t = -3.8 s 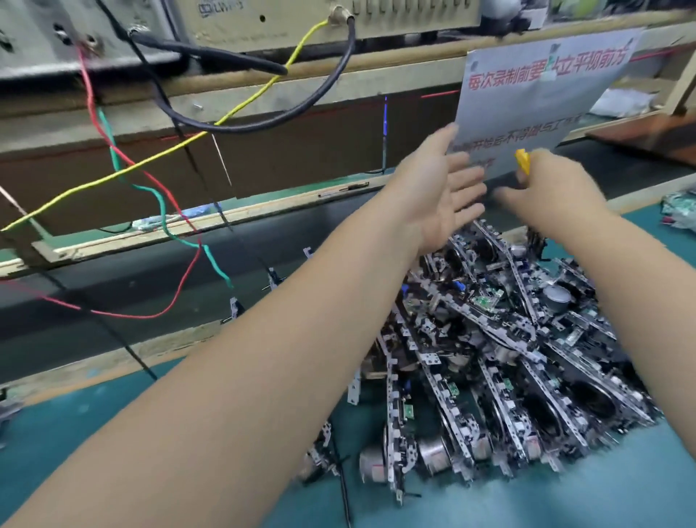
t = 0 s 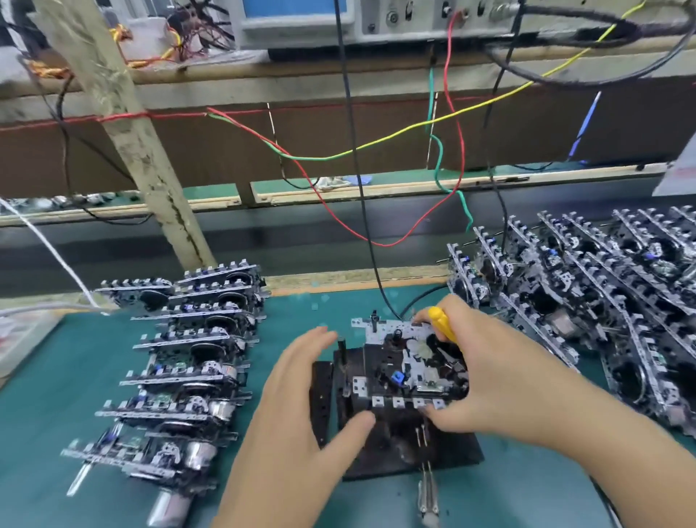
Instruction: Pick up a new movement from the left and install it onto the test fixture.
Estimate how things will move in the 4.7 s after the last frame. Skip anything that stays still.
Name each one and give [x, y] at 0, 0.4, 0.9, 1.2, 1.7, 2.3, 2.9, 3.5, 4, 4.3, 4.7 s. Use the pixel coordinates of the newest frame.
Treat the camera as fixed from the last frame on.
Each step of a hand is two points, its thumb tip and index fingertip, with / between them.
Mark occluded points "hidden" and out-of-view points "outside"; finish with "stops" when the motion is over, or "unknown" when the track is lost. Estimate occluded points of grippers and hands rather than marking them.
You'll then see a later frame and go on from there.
yellow-handled screwdriver: [439, 322] [409, 320] [404, 326] [421, 317] [449, 312] [455, 322] [466, 330] [470, 330] [473, 333] [484, 344] [485, 373]
cassette tape movement: [408, 365] [385, 362] [387, 363] [397, 363] [397, 364] [397, 365] [401, 364] [403, 365] [403, 365] [403, 365] [398, 366]
left hand: [386, 420]/[357, 329] [366, 409]/[341, 302] [367, 407]/[352, 296] [365, 406]/[356, 301] [362, 412]/[343, 302] [367, 403]/[346, 321] [354, 412]/[349, 334] [366, 393]/[351, 332] [366, 390]/[358, 333] [364, 386]/[360, 332] [332, 380]/[317, 327]
right hand: [421, 417]/[430, 337] [413, 396]/[419, 337] [408, 399]/[417, 340] [423, 412]/[416, 326] [446, 397]/[446, 332] [444, 404]/[451, 345] [445, 401]/[461, 354] [448, 399]/[431, 332] [448, 399]/[437, 335] [447, 396]/[443, 341] [439, 391]/[444, 360]

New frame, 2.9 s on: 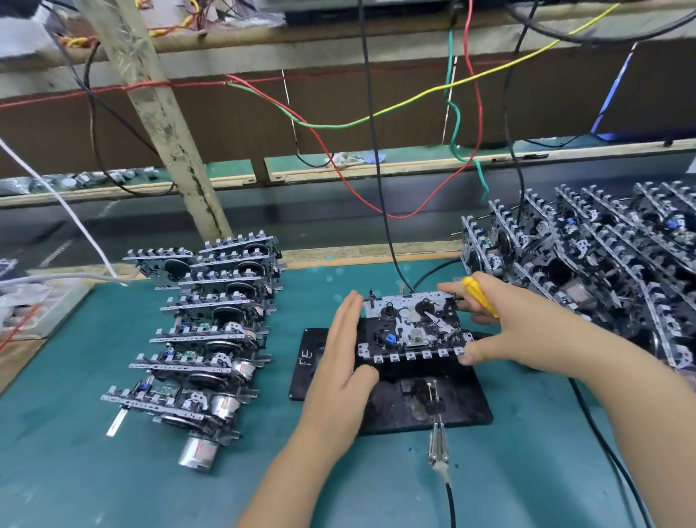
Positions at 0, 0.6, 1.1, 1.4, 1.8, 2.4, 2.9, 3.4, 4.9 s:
yellow-handled screwdriver: [478, 295] [483, 295] [485, 299] [497, 308] [496, 332] [502, 329] [486, 318] [494, 325] [540, 250]
black cassette marked FE: [311, 365] [311, 365] [311, 365] [311, 365] [311, 365] [350, 292] [416, 306] [408, 307] [409, 306]
cassette tape movement: [413, 327] [415, 326] [416, 327] [416, 327] [411, 326] [412, 328] [431, 342] [418, 341] [422, 341]
metal test clip with black cable: [438, 444] [438, 444] [438, 444] [438, 444] [438, 444] [438, 444] [438, 444] [438, 444] [429, 385]
left hand: [368, 369]/[364, 297] [380, 347]/[365, 295] [380, 345]/[372, 296] [379, 341]/[374, 295] [347, 337]/[333, 289] [351, 307]/[347, 293] [413, 334]/[419, 307] [397, 365]/[408, 320] [433, 376]/[414, 323]
right hand: [456, 362]/[473, 318] [458, 361]/[444, 299] [459, 361]/[449, 302] [458, 359]/[455, 305] [451, 349]/[457, 319] [467, 346]/[476, 336] [461, 319]/[435, 307] [471, 320]/[450, 309] [497, 268]/[500, 243]

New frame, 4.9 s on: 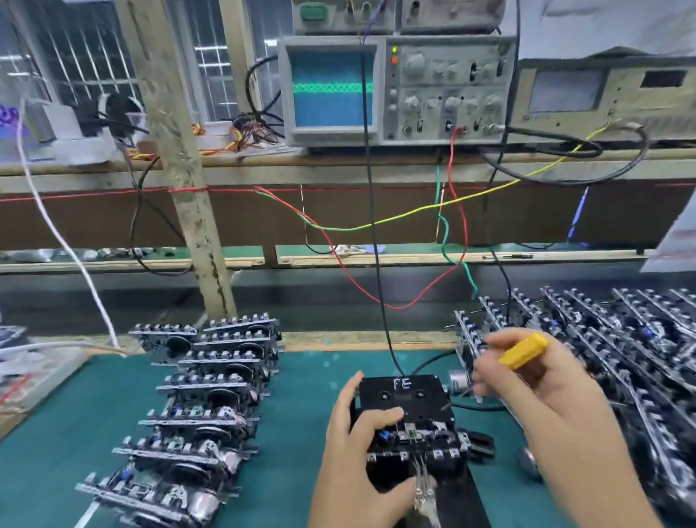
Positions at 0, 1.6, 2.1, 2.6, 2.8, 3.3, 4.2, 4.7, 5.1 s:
yellow-handled screwdriver: [520, 354] [441, 366] hidden hidden hidden [416, 352] [481, 419] [480, 431] [482, 430]
black cassette marked FE: [403, 400] [388, 394] hidden hidden hidden [397, 399] [413, 403] [415, 408] [416, 409]
cassette tape movement: [416, 440] [400, 432] hidden hidden hidden [410, 441] [416, 440] stops
left hand: [429, 482]/[409, 419] [404, 435]/[380, 375] unknown
right hand: [483, 368]/[484, 344] [409, 400]/[410, 382] unknown

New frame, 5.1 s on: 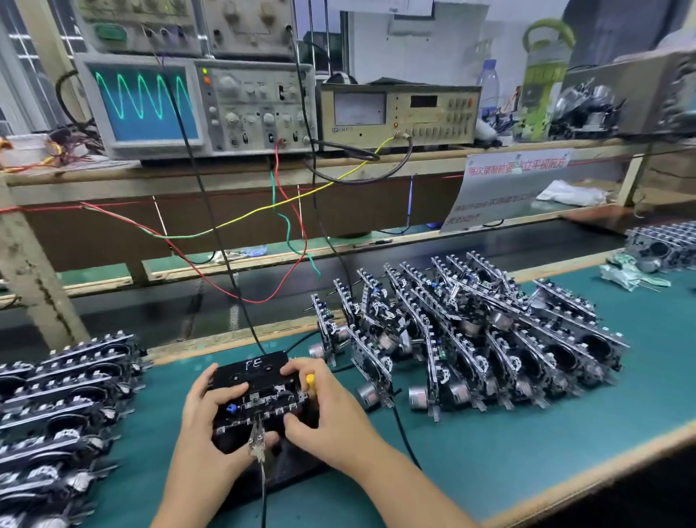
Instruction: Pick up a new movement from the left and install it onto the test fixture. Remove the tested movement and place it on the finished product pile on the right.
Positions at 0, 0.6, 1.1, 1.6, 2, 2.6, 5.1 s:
yellow-handled screwdriver: [310, 381] [312, 381] [312, 381] [310, 380] [310, 379] [285, 324] [156, 389]
black cassette marked FE: [252, 378] [250, 379] [247, 375] [246, 370] [260, 354] [199, 423] [117, 446]
cassette tape movement: [259, 407] [260, 405] [260, 404] [262, 404] [268, 403] [255, 354] hidden
metal test clip with black cable: [258, 441] [258, 439] [259, 441] [267, 493] stops
left hand: [288, 449]/[256, 392] [288, 449]/[257, 391] [280, 446]/[257, 393] [254, 398]/[250, 385] [264, 384]/[251, 350] [197, 459]/[190, 433] unknown
right hand: [286, 415]/[284, 375] [281, 414]/[285, 372] [279, 415]/[284, 372] [277, 412]/[283, 371] [279, 415]/[294, 379] [264, 362]/[283, 338] [138, 397]/[151, 403]

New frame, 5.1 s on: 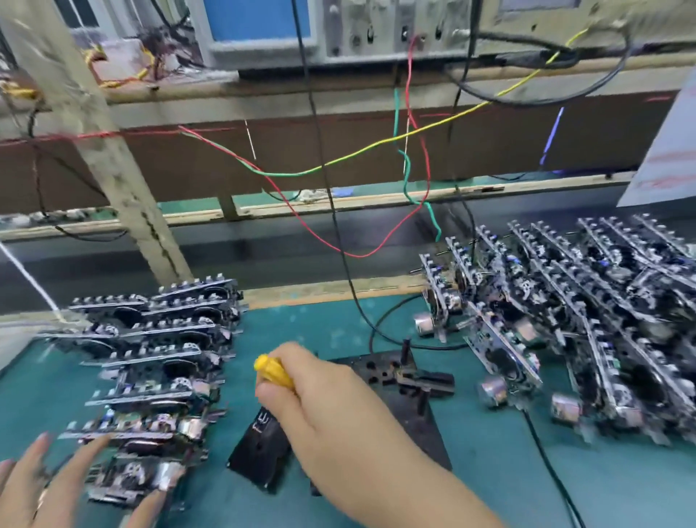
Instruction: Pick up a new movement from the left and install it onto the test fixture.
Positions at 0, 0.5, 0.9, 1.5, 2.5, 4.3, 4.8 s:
yellow-handled screwdriver: [274, 371] [245, 398] [316, 367] [388, 335] [385, 333] [442, 353] [470, 357]
black cassette marked FE: [264, 444] [264, 444] [264, 444] [264, 444] [264, 444] [337, 381] [338, 333]
cassette tape movement: hidden hidden hidden [353, 381] [354, 378] [369, 395] [371, 387]
metal test clip with black cable: [390, 503] [390, 503] [390, 503] [390, 503] [390, 503] [388, 461] [382, 440]
right hand: [256, 381]/[268, 386] [193, 408]/[237, 414] unknown

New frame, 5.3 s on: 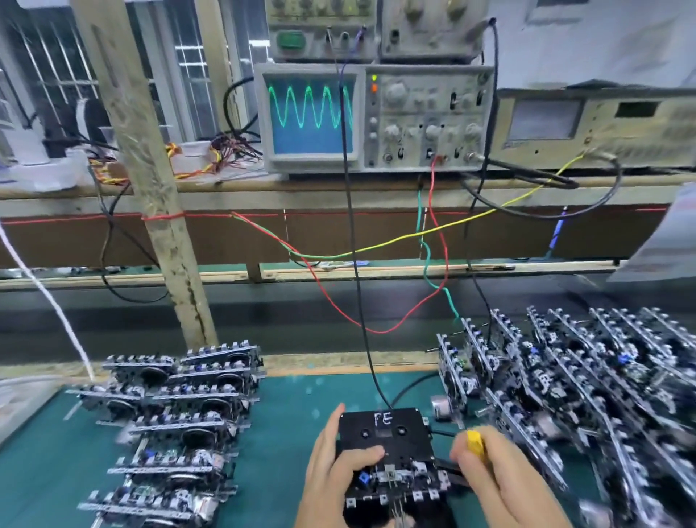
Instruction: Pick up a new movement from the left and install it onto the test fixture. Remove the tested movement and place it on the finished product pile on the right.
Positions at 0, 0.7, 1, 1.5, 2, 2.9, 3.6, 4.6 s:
yellow-handled screwdriver: [476, 446] [451, 477] [451, 473] [450, 472] [451, 472] [452, 473] [449, 469] [423, 409]
black cassette marked FE: [384, 438] [394, 444] [396, 448] [393, 445] [394, 446] [398, 449] [400, 454] [326, 491]
cassette tape movement: [394, 481] [393, 478] [394, 482] [391, 480] [391, 480] [394, 482] [404, 481] [394, 443]
metal test clip with black cable: [399, 516] outside outside outside outside outside outside outside
left hand: [379, 449]/[348, 402] outside/[386, 456] outside/[389, 456] outside/[390, 459] [402, 527]/[390, 458] outside/[388, 454] [397, 482]/[390, 459] [362, 470]/[338, 444]
right hand: [447, 444]/[440, 453] [420, 512]/[418, 443] [419, 504]/[419, 447] [418, 501]/[421, 453] [420, 500]/[421, 440] [418, 508]/[421, 443] [418, 498]/[422, 443] [413, 445]/[426, 424]

